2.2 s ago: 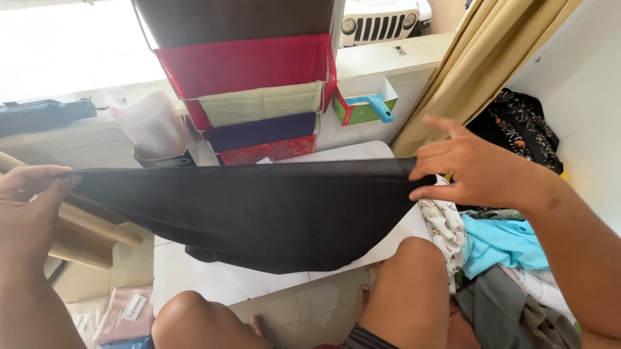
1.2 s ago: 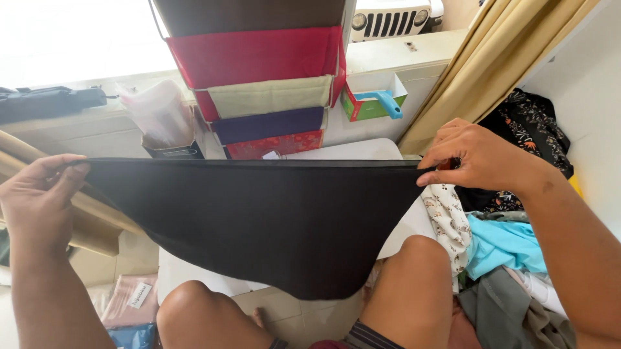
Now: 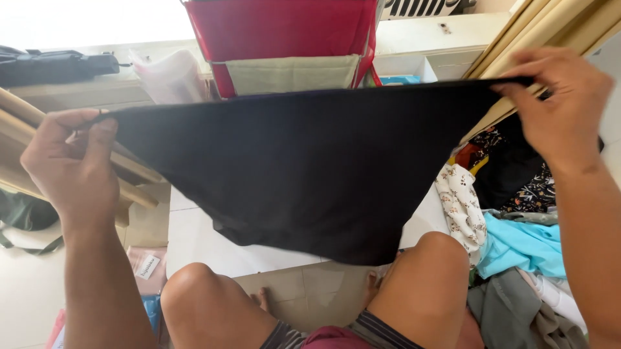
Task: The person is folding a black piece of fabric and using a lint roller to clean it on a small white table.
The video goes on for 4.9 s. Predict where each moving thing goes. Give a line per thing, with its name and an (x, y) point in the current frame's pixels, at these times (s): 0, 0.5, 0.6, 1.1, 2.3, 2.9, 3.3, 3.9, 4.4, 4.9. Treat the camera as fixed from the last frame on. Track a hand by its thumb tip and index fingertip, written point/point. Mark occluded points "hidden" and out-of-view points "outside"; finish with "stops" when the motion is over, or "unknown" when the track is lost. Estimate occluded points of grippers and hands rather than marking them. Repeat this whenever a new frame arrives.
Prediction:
black fabric: (306, 170) (311, 211) (315, 212) (299, 106) (288, 97) (313, 198) (312, 199) (299, 161) (317, 232) (305, 215)
left hand: (105, 126)/(97, 116) (127, 153)/(118, 141) (122, 135)/(113, 126) (91, 82)/(79, 70) (64, 15)/outside (125, 210)/(123, 199) (153, 133)/(151, 125) (151, 131)/(149, 122) (156, 291)/(156, 294) (174, 146)/(170, 143)
right hand: (497, 85)/(508, 73) (492, 106)/(497, 104) (493, 98)/(494, 90) (524, 30)/(531, 10) outside (537, 204)/(539, 200) (463, 98)/(459, 87) (446, 116)/(440, 105) (506, 261)/(503, 249) (434, 128)/(437, 120)

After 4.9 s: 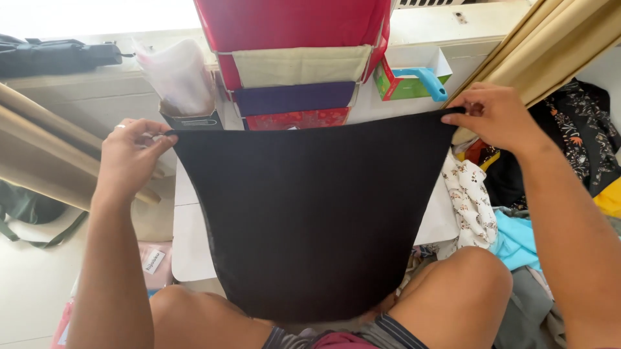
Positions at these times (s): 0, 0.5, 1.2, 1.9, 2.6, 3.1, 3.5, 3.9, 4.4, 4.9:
black fabric: (310, 213) (314, 208) (315, 226) (313, 230) (312, 230) (313, 194) (313, 204) (312, 225) (317, 223) (313, 200)
left hand: (173, 140)/(169, 136) (211, 176)/(213, 172) (214, 250)/(217, 248) (219, 267)/(224, 258) (225, 255)/(227, 249) (208, 148)/(206, 142) (221, 159)/(220, 156) (204, 227)/(204, 225) (222, 215)/(226, 219) (215, 156)/(216, 151)
right hand: (448, 122)/(451, 114) (417, 156)/(416, 151) (415, 225)/(410, 224) (405, 240)/(401, 236) (403, 232)/(398, 228) (410, 124)/(409, 117) (405, 151)/(402, 141) (428, 202)/(426, 201) (419, 210)/(412, 205) (400, 140)/(399, 133)

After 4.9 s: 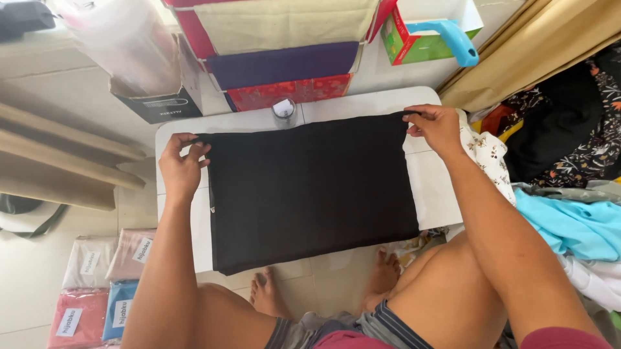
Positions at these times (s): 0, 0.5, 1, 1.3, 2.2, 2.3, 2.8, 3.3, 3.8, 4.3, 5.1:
black fabric: (310, 190) (310, 204) (311, 211) (311, 210) (308, 205) (308, 205) (307, 197) (306, 188) (308, 188) (307, 189) (311, 191)
left hand: (196, 145)/(196, 139) (203, 198)/(206, 190) (209, 231)/(214, 224) (207, 236)/(213, 228) (218, 180)/(221, 174) (216, 177)/(219, 173) (215, 155)/(214, 152) (235, 172)/(233, 162) (240, 207)/(240, 187) (219, 197)/(222, 189) (218, 192)/(221, 188)
right hand: (408, 119)/(407, 110) (416, 174)/(412, 167) (412, 203)/(407, 198) (414, 206)/(406, 201) (387, 160)/(381, 153) (386, 155)/(382, 149) (376, 127)/(374, 124) (364, 149)/(367, 138) (377, 174)/(376, 160) (395, 169)/(391, 160) (399, 163)/(398, 161)

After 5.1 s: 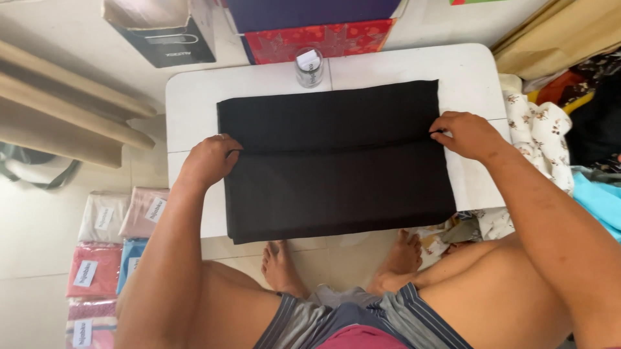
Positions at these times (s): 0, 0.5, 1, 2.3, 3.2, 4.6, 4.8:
black fabric: (335, 160) (335, 159) (331, 164) (328, 170) (328, 156) (324, 176) (324, 176)
left hand: (234, 155)/(236, 151) (225, 152)/(229, 149) (227, 181)/(233, 177) (255, 169)/(248, 144) (277, 135)/(264, 108) (261, 159)/(255, 133) (259, 143)/(254, 121)
right hand: (436, 135)/(434, 133) (440, 137)/(437, 133) (442, 163)/(438, 160) (393, 158)/(397, 121) (375, 127)/(383, 91) outside outside

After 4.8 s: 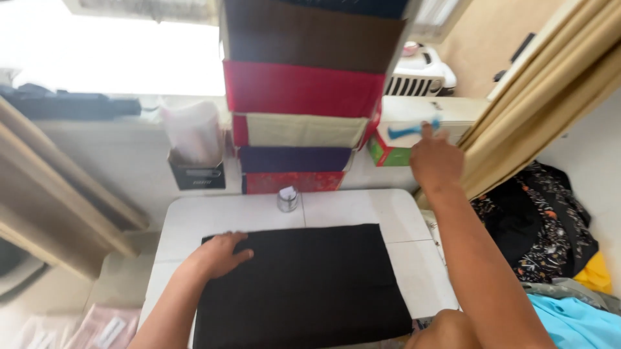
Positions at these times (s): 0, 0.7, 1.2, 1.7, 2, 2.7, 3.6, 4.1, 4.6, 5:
blue lint roller: (412, 130) (310, 238) (350, 235) (381, 232) (302, 257) (392, 254) (204, 274) (241, 235) (207, 241) (269, 240)
left hand: (249, 252)/(245, 236) (227, 277)/(237, 241) (231, 278)/(239, 241) (214, 282)/(220, 256) (215, 286)/(217, 270) (220, 287)/(216, 275) (183, 268)/(186, 263) (178, 261)/(184, 252) (193, 244)/(196, 235) (220, 269)/(218, 255)
right hand: (419, 147)/(427, 126) (330, 237)/(321, 232) (371, 232)/(357, 225) (403, 231)/(390, 224) (327, 254)/(315, 248) (416, 255)/(403, 245) (225, 269)/(209, 264) (260, 232)/(250, 227) (231, 242)/(217, 235) (292, 242)/(279, 234)

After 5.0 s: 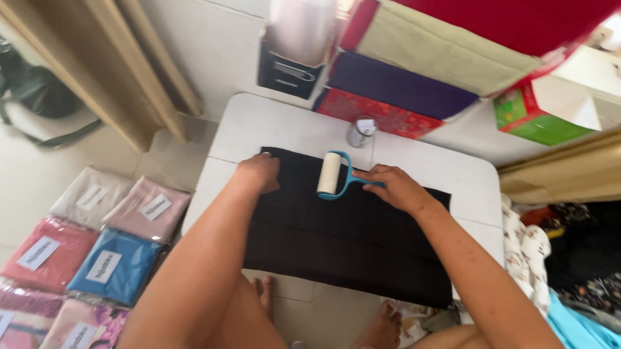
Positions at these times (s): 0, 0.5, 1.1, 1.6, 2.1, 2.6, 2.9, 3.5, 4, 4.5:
blue lint roller: (338, 175) (454, 213) (444, 219) (444, 260) (434, 254) (417, 223) (420, 187) (383, 237) (382, 202) (348, 233)
left hand: (272, 186)/(271, 170) (280, 188)/(276, 175) (290, 193)/(288, 182) (293, 193)/(290, 181) (292, 192)/(290, 180) (285, 195)/(283, 183) (266, 183)/(283, 163) (250, 211)/(278, 164) stops
right hand: (364, 187)/(351, 174) (487, 226)/(473, 213) (447, 239)/(451, 226) (455, 281)/(454, 269) (445, 273)/(445, 260) (422, 242)/(423, 230) (421, 208)/(425, 194) (388, 260)/(393, 242) (382, 227)/(389, 210) (352, 258)/(358, 239)

